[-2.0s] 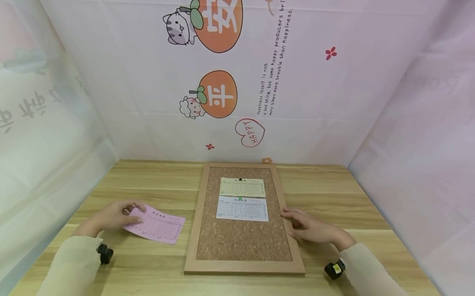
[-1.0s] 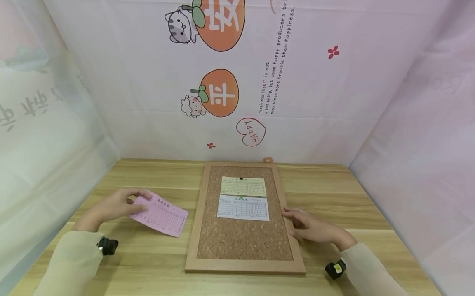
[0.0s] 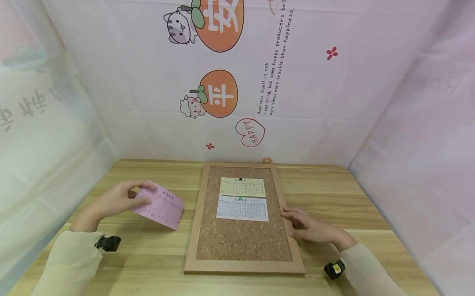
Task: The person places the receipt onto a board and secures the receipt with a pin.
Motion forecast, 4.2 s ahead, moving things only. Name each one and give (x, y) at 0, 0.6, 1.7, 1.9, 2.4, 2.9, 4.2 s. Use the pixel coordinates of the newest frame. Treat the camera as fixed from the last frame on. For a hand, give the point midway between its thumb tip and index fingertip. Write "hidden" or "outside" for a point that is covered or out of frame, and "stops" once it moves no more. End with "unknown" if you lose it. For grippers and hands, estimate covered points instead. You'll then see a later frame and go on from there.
pink receipt: (159, 206) (167, 202) (189, 199) (194, 199) (208, 201) (219, 204) (234, 213)
left hand: (158, 196) (164, 193) (186, 191) (190, 192) (203, 194) (214, 196) (221, 207)
right hand: (289, 222) (288, 220) (276, 217) (273, 216) (263, 215) (257, 213) (264, 213)

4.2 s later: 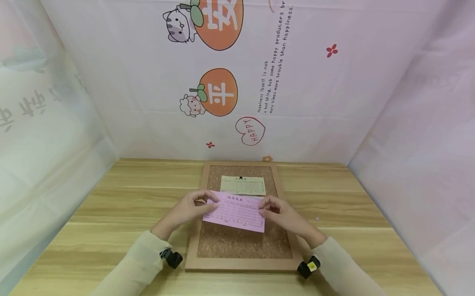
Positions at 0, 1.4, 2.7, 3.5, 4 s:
pink receipt: (235, 211) (244, 234) stops
left hand: (221, 206) (225, 231) (227, 231) (223, 233) (222, 232)
right hand: (264, 212) (270, 231) stops

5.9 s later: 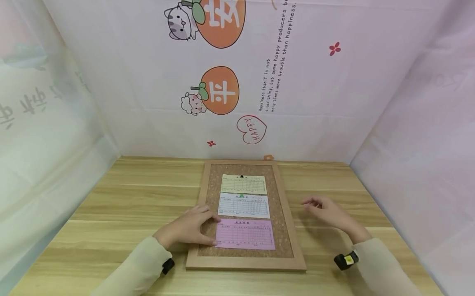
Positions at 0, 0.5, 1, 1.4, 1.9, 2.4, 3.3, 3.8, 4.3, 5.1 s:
small pale pink push pin: (318, 218) (318, 218) (318, 218) (317, 218) (317, 217) (314, 215) (304, 210) (292, 208) (278, 208) (256, 211)
right hand: (307, 205) (320, 209) (322, 215) (323, 217) (322, 216) (319, 215) (310, 211) (297, 208) (282, 208) (263, 212)

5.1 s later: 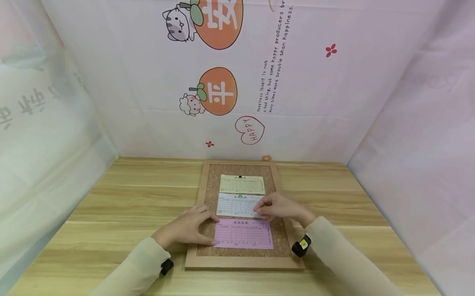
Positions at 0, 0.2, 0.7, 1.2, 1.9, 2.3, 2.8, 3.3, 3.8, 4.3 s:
small pale pink push pin: (255, 210) (251, 212) (244, 216) (240, 218) stops
right hand: (261, 212) (257, 214) (249, 217) (245, 218) stops

